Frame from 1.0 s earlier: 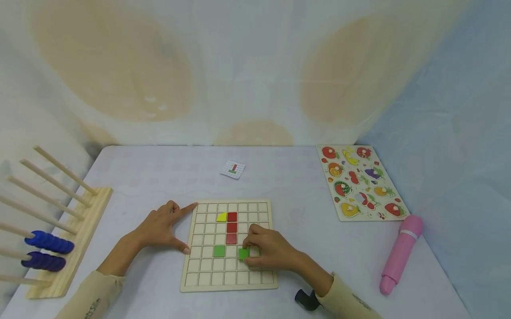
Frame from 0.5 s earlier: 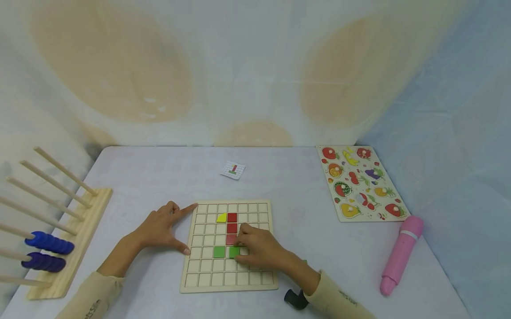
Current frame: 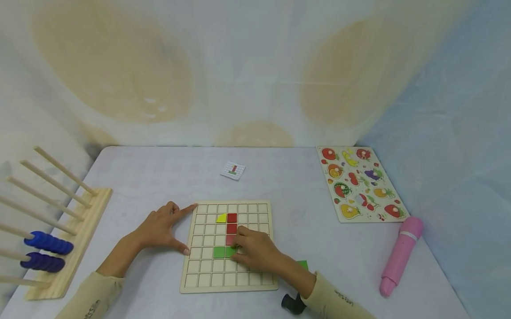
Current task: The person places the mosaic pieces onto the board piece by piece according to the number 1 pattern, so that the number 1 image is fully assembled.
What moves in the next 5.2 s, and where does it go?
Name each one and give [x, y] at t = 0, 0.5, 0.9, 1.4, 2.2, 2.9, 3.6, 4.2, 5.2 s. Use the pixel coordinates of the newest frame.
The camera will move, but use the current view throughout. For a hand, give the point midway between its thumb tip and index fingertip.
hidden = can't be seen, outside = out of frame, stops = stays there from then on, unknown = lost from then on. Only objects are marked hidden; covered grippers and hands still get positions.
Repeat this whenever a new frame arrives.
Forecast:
green square mosaic tile: [303, 264] hidden hidden hidden [302, 266] [302, 266] [289, 259] [264, 254] [244, 252]
right hand: [232, 254] [244, 258] [270, 258] [285, 261] [301, 268] [302, 269] [290, 261] [265, 256] [245, 253]

